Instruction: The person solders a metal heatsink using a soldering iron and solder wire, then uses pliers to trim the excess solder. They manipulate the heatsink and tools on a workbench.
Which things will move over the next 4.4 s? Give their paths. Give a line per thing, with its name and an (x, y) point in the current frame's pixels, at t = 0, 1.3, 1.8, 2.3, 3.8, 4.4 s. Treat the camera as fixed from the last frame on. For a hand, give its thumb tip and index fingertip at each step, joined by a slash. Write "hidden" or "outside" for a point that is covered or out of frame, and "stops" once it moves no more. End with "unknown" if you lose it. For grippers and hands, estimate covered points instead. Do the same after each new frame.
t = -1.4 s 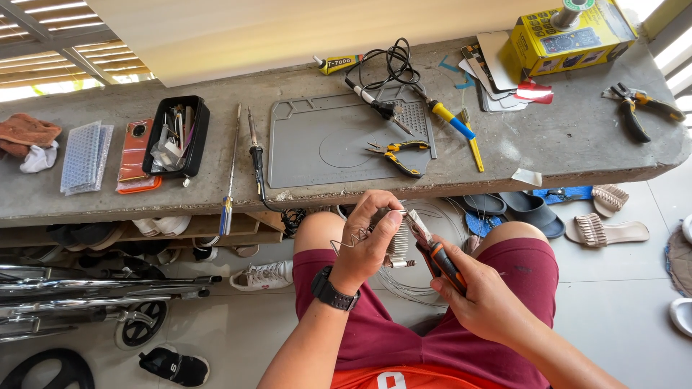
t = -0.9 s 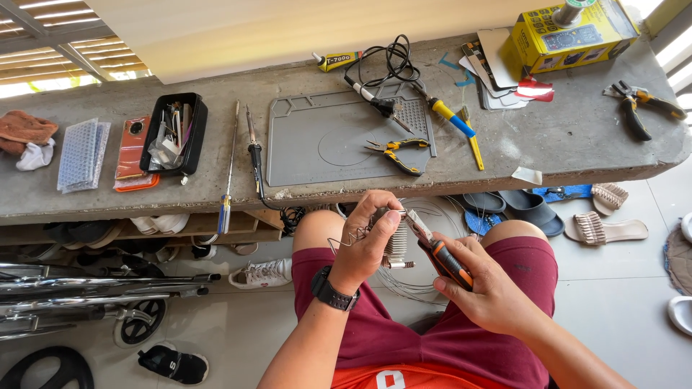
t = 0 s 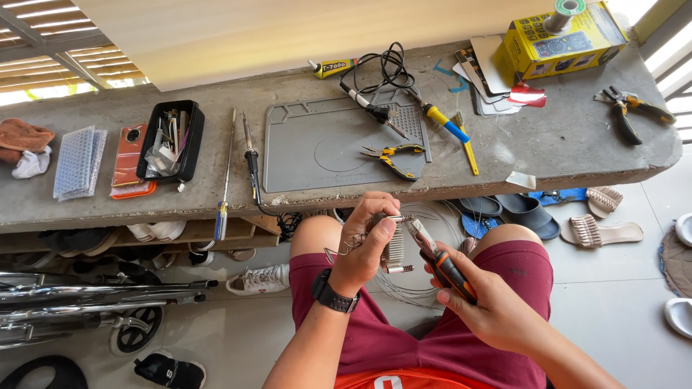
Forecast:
finned metal heatsink: (391, 244) (387, 232) (394, 223) (370, 211) (354, 210) (360, 204)
large orange and black pliers: (439, 259) (438, 246) (516, 147) (506, 131) (515, 141) (515, 141)
coiled piece of solder wire: (346, 246) (343, 237) (366, 245) (380, 224) (383, 199) (385, 172)
left hand: (388, 220)/(396, 216) (383, 209)/(390, 206) (408, 232)/(394, 197) (387, 217)/(365, 187) (362, 212)/(346, 192) (351, 194)/(351, 193)
right hand: (440, 294)/(431, 244) (436, 277)/(433, 232) (504, 170)/(514, 141) (510, 145)/(508, 123) (387, 197)/(386, 183) (409, 194)/(408, 166)

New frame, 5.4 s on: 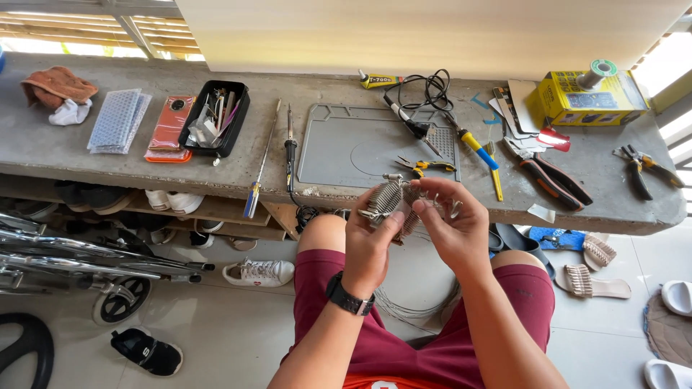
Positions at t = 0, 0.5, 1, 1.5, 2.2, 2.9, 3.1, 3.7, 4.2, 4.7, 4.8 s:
finned metal heatsink: (389, 202) (394, 203) (402, 208) (411, 210) (377, 172) (357, 157) (359, 152) (362, 152) stops
white and black soldering iron: (410, 122) (410, 122) (410, 122) (410, 122) (410, 122) (410, 122) (410, 122) (404, 115) (445, 87) (441, 139) (436, 141)
coiled piece of solder wire: (442, 206) (458, 205) (475, 211) (475, 211) (409, 160) (373, 143) (379, 135) stops
left hand: (402, 213)/(385, 188) (413, 218)/(391, 185) (421, 226)/(401, 194) (422, 217)/(406, 192) (370, 157)/(363, 155) (364, 135)/(340, 129) (357, 158)/(347, 121) (368, 174)/(348, 124) (376, 169)/(345, 127) (376, 173)/(348, 132) (376, 173)/(348, 132)
right hand: (413, 199)/(420, 178) (422, 194)/(431, 181) (426, 194)/(437, 188) (431, 195)/(439, 189) (421, 193)/(428, 172) (425, 179)/(423, 168) (424, 142)/(416, 134) (403, 111)/(399, 110) (449, 82)/(463, 74) (445, 146)/(463, 136) (441, 148)/(458, 137)

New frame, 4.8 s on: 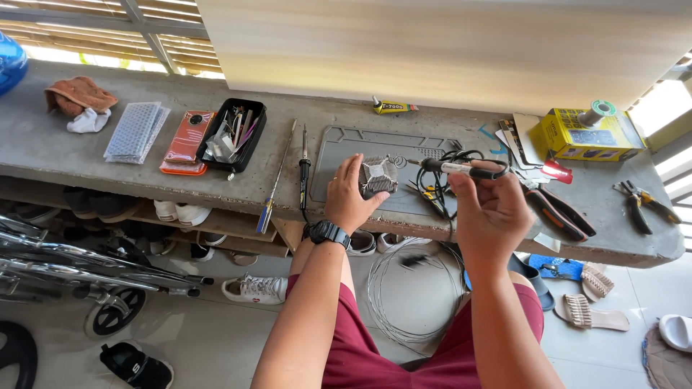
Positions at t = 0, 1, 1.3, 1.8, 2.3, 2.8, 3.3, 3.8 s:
white and black soldering iron: (455, 169) (431, 145) (422, 145) stops
coiled piece of solder wire: (398, 162) (398, 162) (398, 162) (393, 156) (390, 149) (390, 141) (393, 141) (398, 141)
right hand: (458, 175)/(474, 166) (417, 151)/(407, 145) (414, 155)/(407, 143) (401, 164)/(384, 161) (392, 159)/(383, 159) (387, 160)/(388, 159) (386, 166)/(385, 156) (388, 158)/(388, 154)

